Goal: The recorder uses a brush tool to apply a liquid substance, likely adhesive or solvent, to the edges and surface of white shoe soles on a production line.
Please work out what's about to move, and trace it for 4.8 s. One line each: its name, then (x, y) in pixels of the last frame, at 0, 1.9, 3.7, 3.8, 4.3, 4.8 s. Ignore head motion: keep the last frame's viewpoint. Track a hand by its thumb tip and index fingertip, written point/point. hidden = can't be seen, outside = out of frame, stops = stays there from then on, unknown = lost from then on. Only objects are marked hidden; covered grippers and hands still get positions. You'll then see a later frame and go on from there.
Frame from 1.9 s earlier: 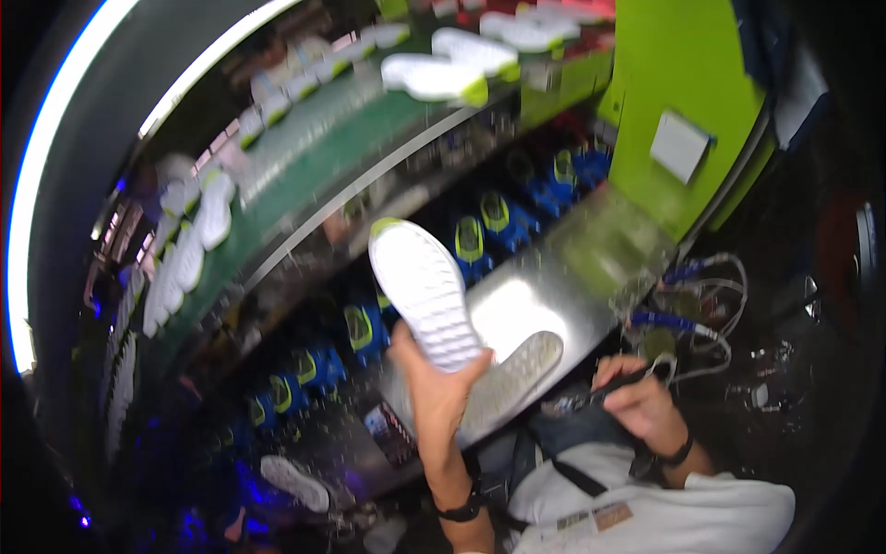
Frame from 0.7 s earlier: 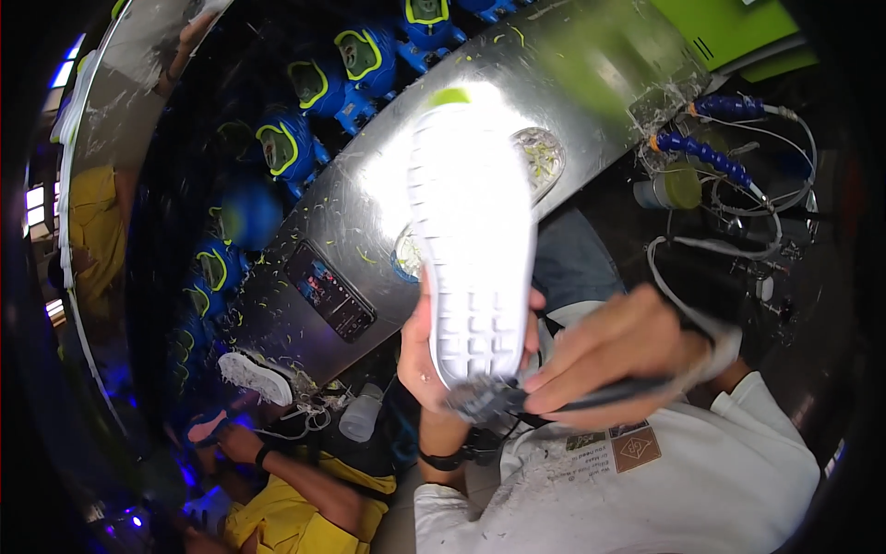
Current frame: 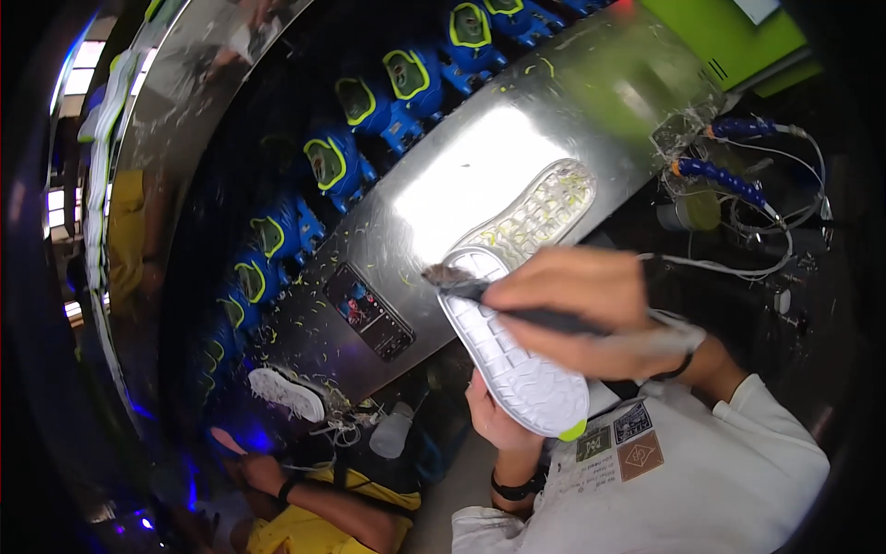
black brush with feed tube: (533, 310) (643, 292) (548, 457) (564, 431) (457, 410) (533, 426)
white sole with lime toe: (67, 113) (67, 113) (456, 348) (355, 357) (450, 362) (453, 327)
left hand: (477, 379)/(492, 324) (144, 40)/(80, 93) (389, 388)/(442, 357) (380, 419)/(387, 365) (428, 395)/(439, 340) (378, 377)/(408, 294)
right hand: (523, 327)/(510, 302) (654, 317)/(644, 275) (545, 472)/(516, 472) (567, 452)/(542, 444) (442, 406)/(421, 394) (517, 440)/(501, 433)

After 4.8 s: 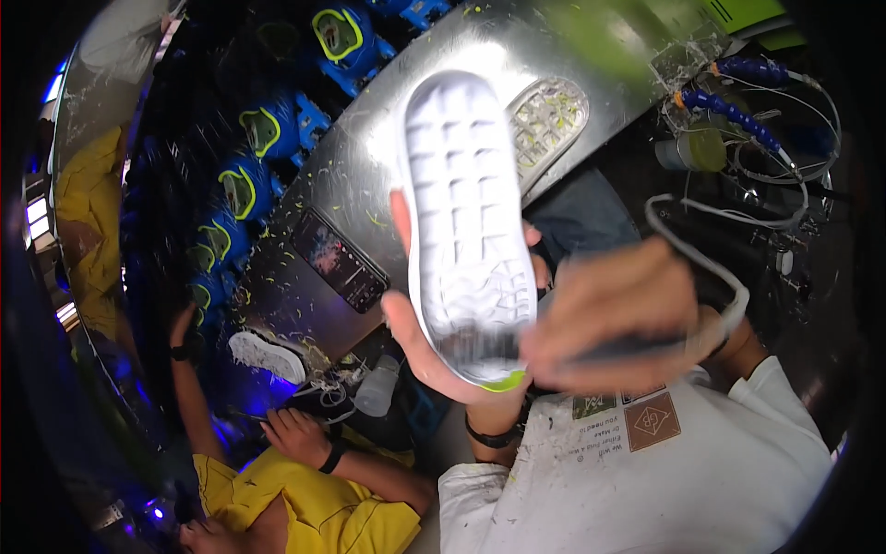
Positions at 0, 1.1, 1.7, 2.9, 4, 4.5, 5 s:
black brush with feed tube: (581, 348) (494, 388) (623, 187) (468, 369) (502, 310) (404, 348) (534, 381)
white sole with lime toe: (467, 229) (391, 241) hidden hidden hidden hidden hidden
white sole with lime toe: hidden hidden hidden (398, 337) (366, 300) (392, 336) (381, 296)
left hand: (371, 300)/(406, 196) (331, 310)/(361, 201) unknown
right hand: (559, 370)/(543, 359) (475, 382)/(460, 363) (628, 223)/(614, 177) (457, 396)/(432, 390) (484, 333)/(470, 303) (398, 387)/(391, 379) (472, 417)/(450, 399)

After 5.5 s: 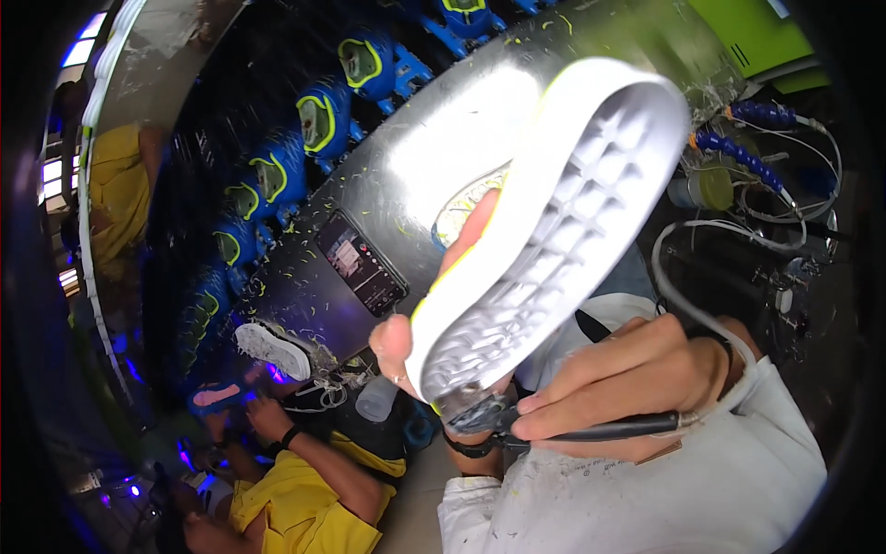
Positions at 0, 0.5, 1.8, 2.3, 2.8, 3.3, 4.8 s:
black brush with feed tube: (581, 427) (752, 228) (492, 362) (538, 373) (514, 336) (469, 382) (590, 288)
white sole with lime toe: hidden hidden (425, 336) (510, 283) (427, 335) (427, 326) hidden
right hand: (550, 446)/(527, 437) (755, 285)/(755, 190) (476, 395)/(457, 382) (521, 414)/(504, 406) (505, 351)/(496, 319) (465, 409)/(456, 390) (615, 323)/(598, 256)

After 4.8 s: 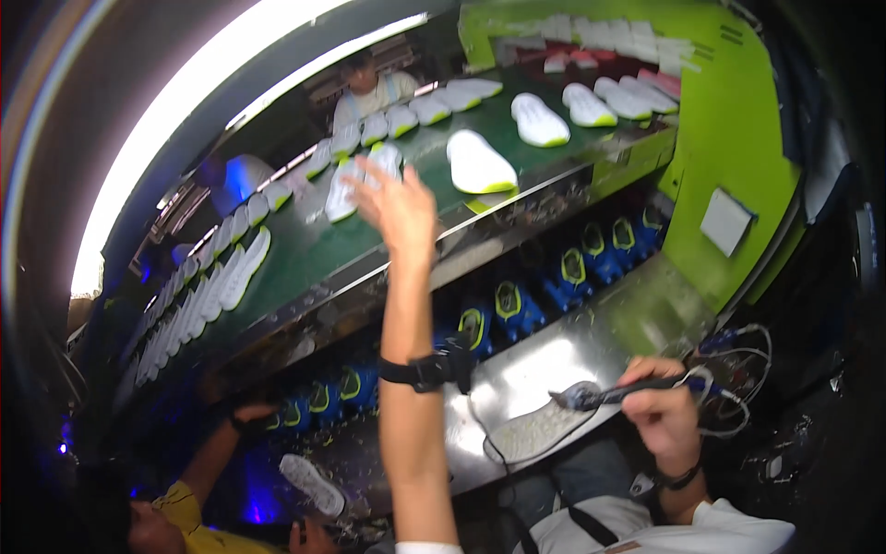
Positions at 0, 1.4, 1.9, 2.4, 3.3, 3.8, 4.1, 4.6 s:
black brush with feed tube: (626, 392) (585, 441) (570, 498) (571, 524) (531, 473) (571, 485) (544, 503) (606, 419)
white sole with lime toe: (382, 166) (520, 484) (498, 449) (477, 453) (499, 474) (517, 457) (529, 435) (459, 160)
left hand: (413, 169)/(362, 166) (513, 507)/(531, 491) (480, 471)/(519, 445) (467, 468)/(495, 458) (469, 494)/(495, 471) (473, 449)/(516, 420) (437, 460)/(507, 409) (392, 180)/(373, 177)
right hand: (635, 404)/(628, 381) (574, 449)/(571, 430) (542, 505)/(537, 488) (573, 526)/(562, 517) (523, 480)/(519, 466) (562, 497)/(555, 485) (531, 518)/(528, 496) (608, 433)/(609, 412)

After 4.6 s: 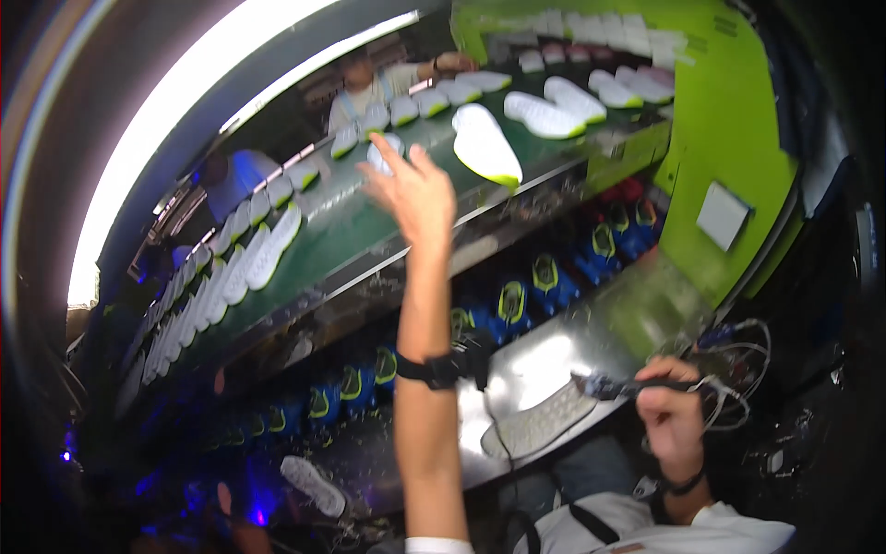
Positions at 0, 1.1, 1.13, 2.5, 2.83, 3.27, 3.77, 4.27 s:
black brush with feed tube: (640, 386) (570, 449) (557, 449) (547, 446) (522, 487) (547, 505) (534, 529) (551, 433)
white sole with lime toe: (383, 155) (508, 487) (504, 488) (483, 472) (483, 486) (512, 450) (554, 447) (492, 439)
left hand: (421, 162)/(398, 160) (506, 511)/(519, 490) (493, 514)/(513, 493) (451, 484)/(480, 450) (460, 505)/(482, 481) (456, 457)/(493, 423) (448, 470)/(511, 415) (439, 454)/(470, 412)
right hand: (643, 400)/(641, 380) (555, 455)/(553, 436) (543, 456)/(540, 437) (538, 453)/(536, 435) (510, 494)/(499, 482) (541, 503)/(534, 490) (528, 541)/(519, 525) (534, 440)/(535, 423)

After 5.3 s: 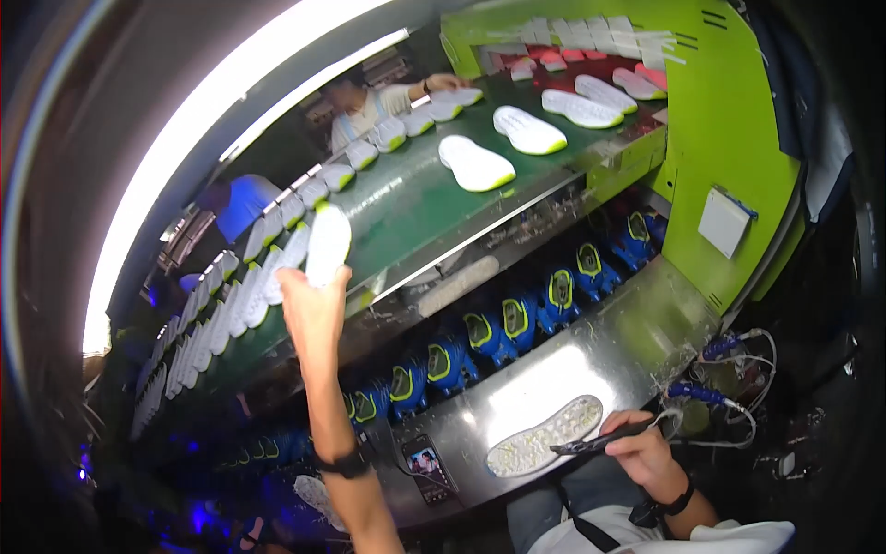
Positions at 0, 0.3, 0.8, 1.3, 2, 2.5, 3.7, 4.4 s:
black brush with feed tube: (612, 436) (605, 439) (532, 504) (559, 496) (501, 481) (541, 513) (582, 445) (577, 459)
white sole with lime toe: (328, 245) (511, 475) (488, 507) (569, 458) (497, 512) (486, 489) (392, 190) hidden
white sole with lime toe: (288, 260) (288, 260) (288, 260) (288, 260) (288, 260) (288, 260) (288, 260) (297, 243)
left hand: (343, 280)/(302, 282) (513, 493)/(526, 475) (474, 538)/(498, 510) (519, 468)/(540, 453) (469, 526)/(489, 497) (443, 498)/(473, 468) (305, 241)/(265, 235) (299, 274)/(275, 288)
right hand: (612, 447)/(609, 427) (602, 454)/(605, 435) (518, 521)/(509, 508) (552, 511)/(549, 497) (486, 490)/(480, 475) (520, 535)/(510, 517) (584, 458)/(580, 437) (581, 470)/(579, 448)

